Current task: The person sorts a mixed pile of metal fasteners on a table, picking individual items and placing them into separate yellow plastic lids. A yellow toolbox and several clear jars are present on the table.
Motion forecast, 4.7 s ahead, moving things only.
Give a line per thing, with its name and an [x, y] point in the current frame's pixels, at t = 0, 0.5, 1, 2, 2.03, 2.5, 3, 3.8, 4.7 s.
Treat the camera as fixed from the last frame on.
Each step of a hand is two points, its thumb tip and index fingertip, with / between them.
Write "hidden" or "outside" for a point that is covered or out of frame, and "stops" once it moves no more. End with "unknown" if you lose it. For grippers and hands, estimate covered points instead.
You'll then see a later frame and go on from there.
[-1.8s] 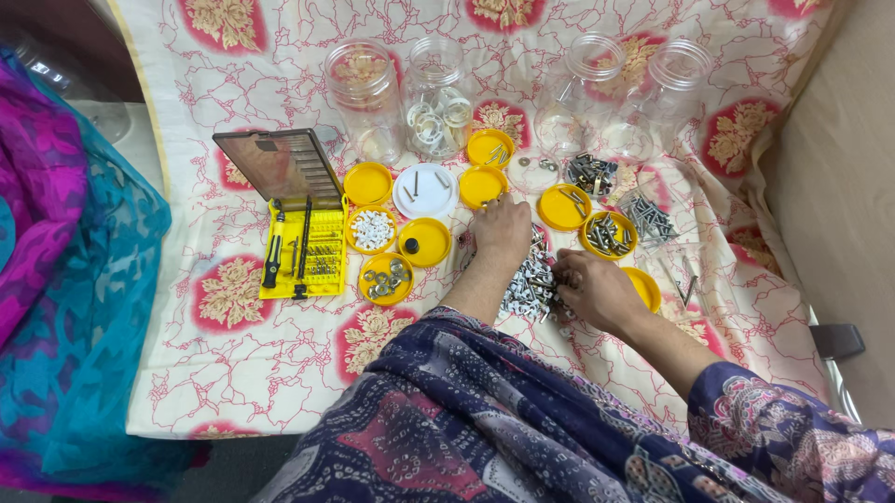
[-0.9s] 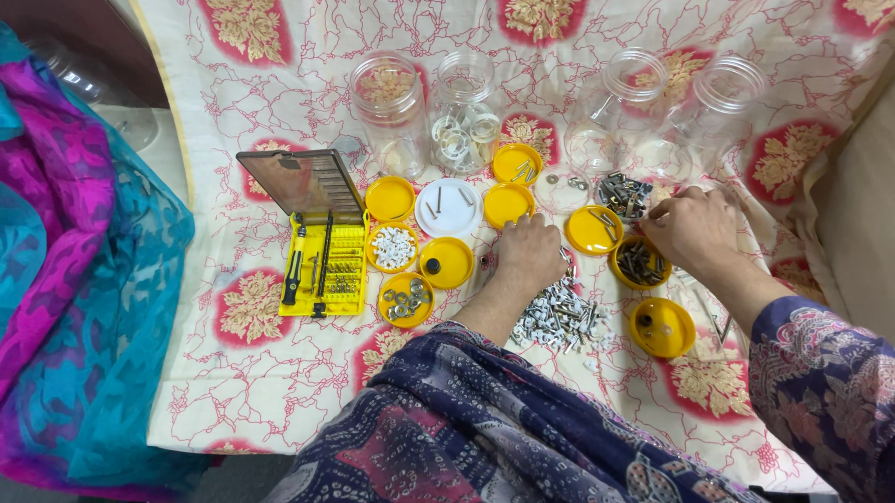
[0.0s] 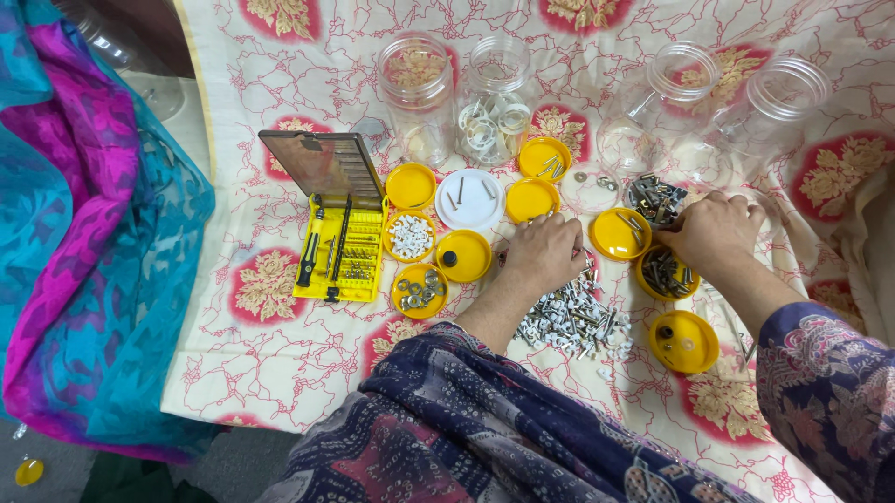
clear plastic lid: [592, 187] [592, 187] [592, 187] [592, 187] [592, 187] [592, 187] [592, 187] [604, 188] [415, 284]
small metal washer: [580, 176] [580, 176] [580, 176] [580, 176] [580, 176] [580, 176] [580, 176] [599, 178] [407, 275]
overlapping metal washers: [607, 183] [607, 183] [607, 183] [607, 183] [607, 183] [607, 183] [607, 183] hidden [425, 279]
left hand: [581, 255]/[572, 246] [580, 242]/[573, 232] [617, 258]/[609, 247] [515, 228]/[514, 220] [513, 228]/[512, 221] [449, 211]/[441, 215] [571, 214]/[563, 211] [567, 218]/[579, 224] [368, 238]/[389, 227]
right hand: [656, 241]/[688, 229] [656, 231]/[677, 222] [698, 188]/[702, 184] [580, 294]/[577, 278] [580, 294]/[576, 276] [587, 296]/[577, 270] [592, 264]/[593, 252] [600, 217]/[608, 208] [449, 305]/[450, 295]

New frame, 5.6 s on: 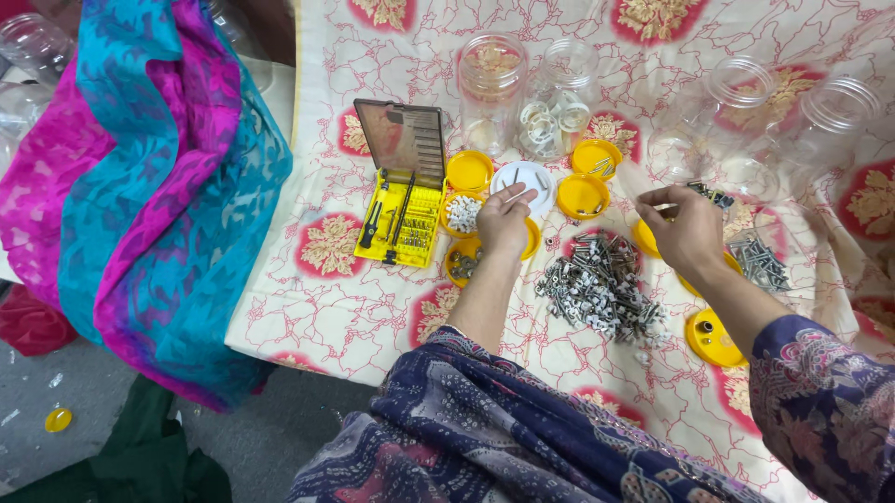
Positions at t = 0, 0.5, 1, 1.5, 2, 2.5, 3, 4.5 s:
clear plastic lid: [636, 186] [654, 185] [643, 182] stops
left hand: [525, 201]/[523, 182] [590, 210]/[582, 198] [601, 217]/[594, 205] [591, 234]/[576, 225] [592, 235]/[575, 228] [592, 227]/[582, 225] [593, 235]/[582, 234] [590, 272]/[588, 270]
right hand: [642, 208]/[647, 201] [654, 213]/[656, 202] [610, 229]/[612, 216] [648, 209]/[661, 202] [638, 222]/[641, 214] [615, 238]/[618, 222] [585, 292]/[587, 276] [600, 292]/[607, 281]

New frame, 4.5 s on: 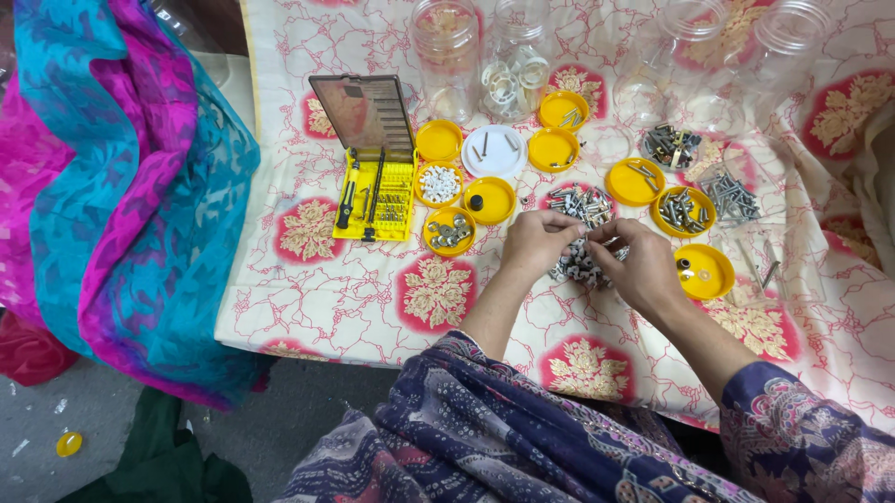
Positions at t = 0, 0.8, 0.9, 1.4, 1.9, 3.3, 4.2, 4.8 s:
left hand: [579, 231]/[576, 230] [468, 157]/[466, 159] [456, 150]/[453, 151] [450, 150]/[443, 141] [452, 157]/[444, 150] [459, 148]/[457, 137] [562, 105]/[566, 103] [588, 129]/[593, 121]
right hand: [591, 249]/[597, 238] [573, 240]/[581, 221] [572, 241]/[584, 226] [565, 240]/[585, 231] [567, 240]/[586, 227] [567, 241]/[587, 229] [591, 236]/[593, 217] [597, 235]/[597, 219]

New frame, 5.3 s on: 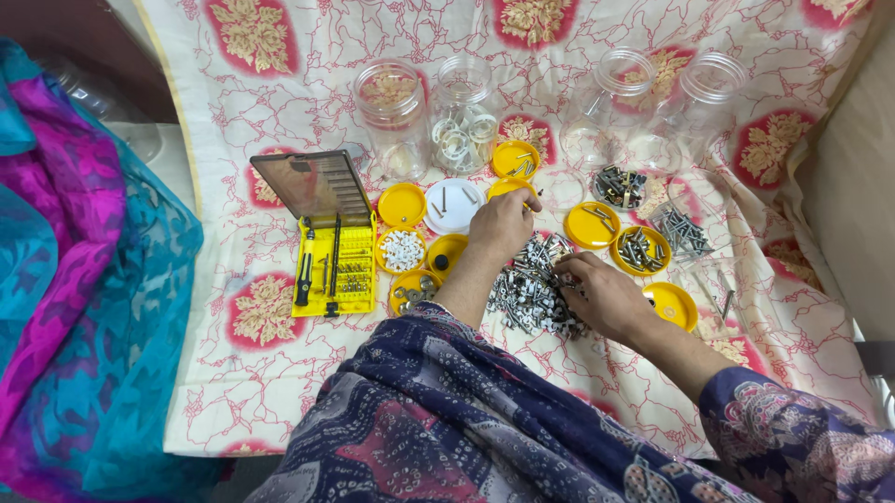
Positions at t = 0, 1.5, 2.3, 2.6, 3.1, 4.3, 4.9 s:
silver screw: hidden hidden hidden hidden hidden [512, 176] [522, 197]
left hand: [529, 212]/[533, 207] [579, 273]/[571, 258] [592, 255]/[572, 247] [587, 240]/[577, 238] [533, 268]/[527, 258] [512, 203]/[508, 198] [516, 205]/[523, 202]
right hand: [566, 296]/[559, 272] [598, 339]/[601, 308] [594, 329]/[595, 304] [594, 307]/[600, 281] [552, 318]/[560, 280] [558, 338]/[556, 288] [563, 337]/[559, 293]

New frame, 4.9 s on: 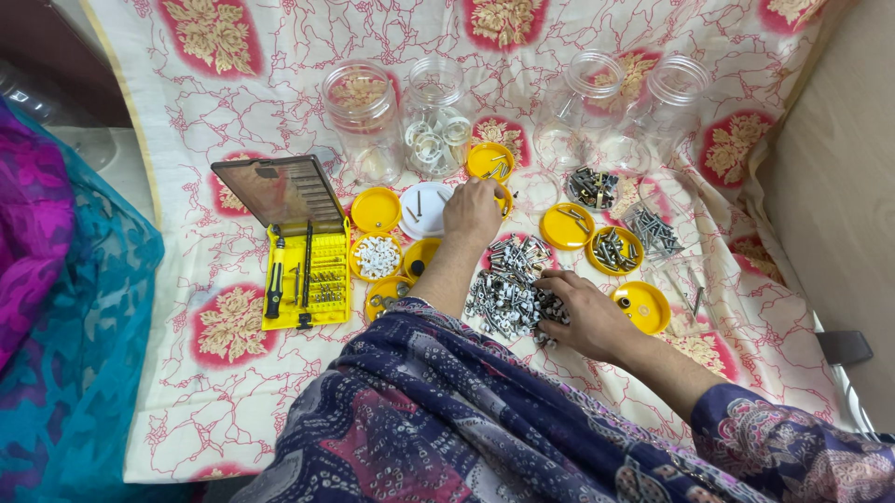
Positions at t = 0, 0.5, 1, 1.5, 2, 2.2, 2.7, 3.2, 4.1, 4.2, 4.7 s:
silver screw: [498, 191] [493, 220] stops
left hand: [492, 199]/[499, 196] [536, 240]/[541, 233] [529, 270]/[533, 269] [532, 272]/[535, 268] [471, 249]/[471, 241] [359, 265]/[363, 257] [317, 265]/[323, 250] [330, 270]/[335, 259] [332, 266]/[327, 267] [327, 266]/[323, 267] [328, 273]/[329, 272]
right hand: [543, 328]/[537, 284] [541, 324]/[538, 281] [561, 324]/[568, 294] [561, 331]/[562, 299] [540, 323]/[547, 286] [534, 326]/[537, 291] [536, 343]/[536, 296] [536, 343]/[539, 299] [543, 341]/[545, 305] stops

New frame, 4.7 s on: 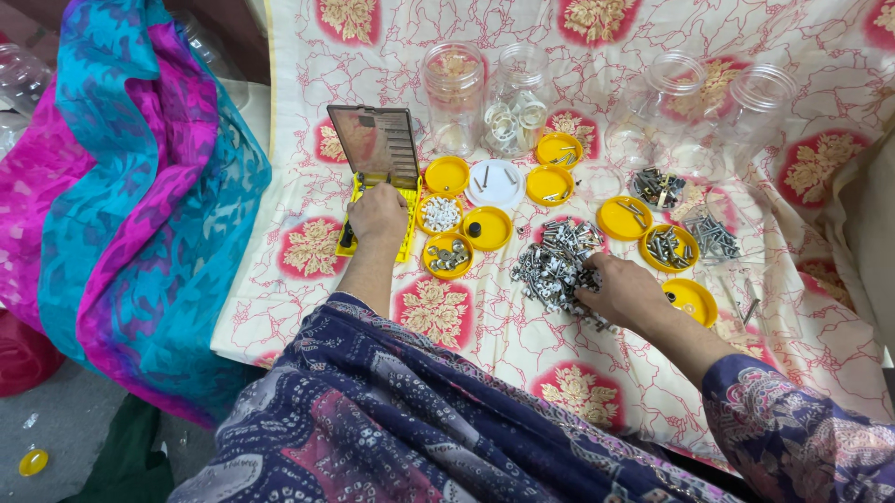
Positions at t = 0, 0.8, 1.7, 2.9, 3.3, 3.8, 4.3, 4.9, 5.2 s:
left hand: [398, 205]/[399, 205] [390, 202]/[393, 191] [399, 208]/[404, 200] [559, 258]/[549, 227] [545, 252]/[543, 244] [599, 255]/[594, 249] [599, 259]/[605, 260] [599, 268]/[599, 268] [611, 271]/[605, 260]
right hand: [579, 296]/[591, 269] [577, 297]/[592, 270] [579, 295]/[590, 269] [578, 295]/[597, 265] [588, 300]/[594, 270] [603, 269]/[608, 249] [679, 299]/[693, 283] [655, 301]/[657, 290] [628, 297]/[630, 278]

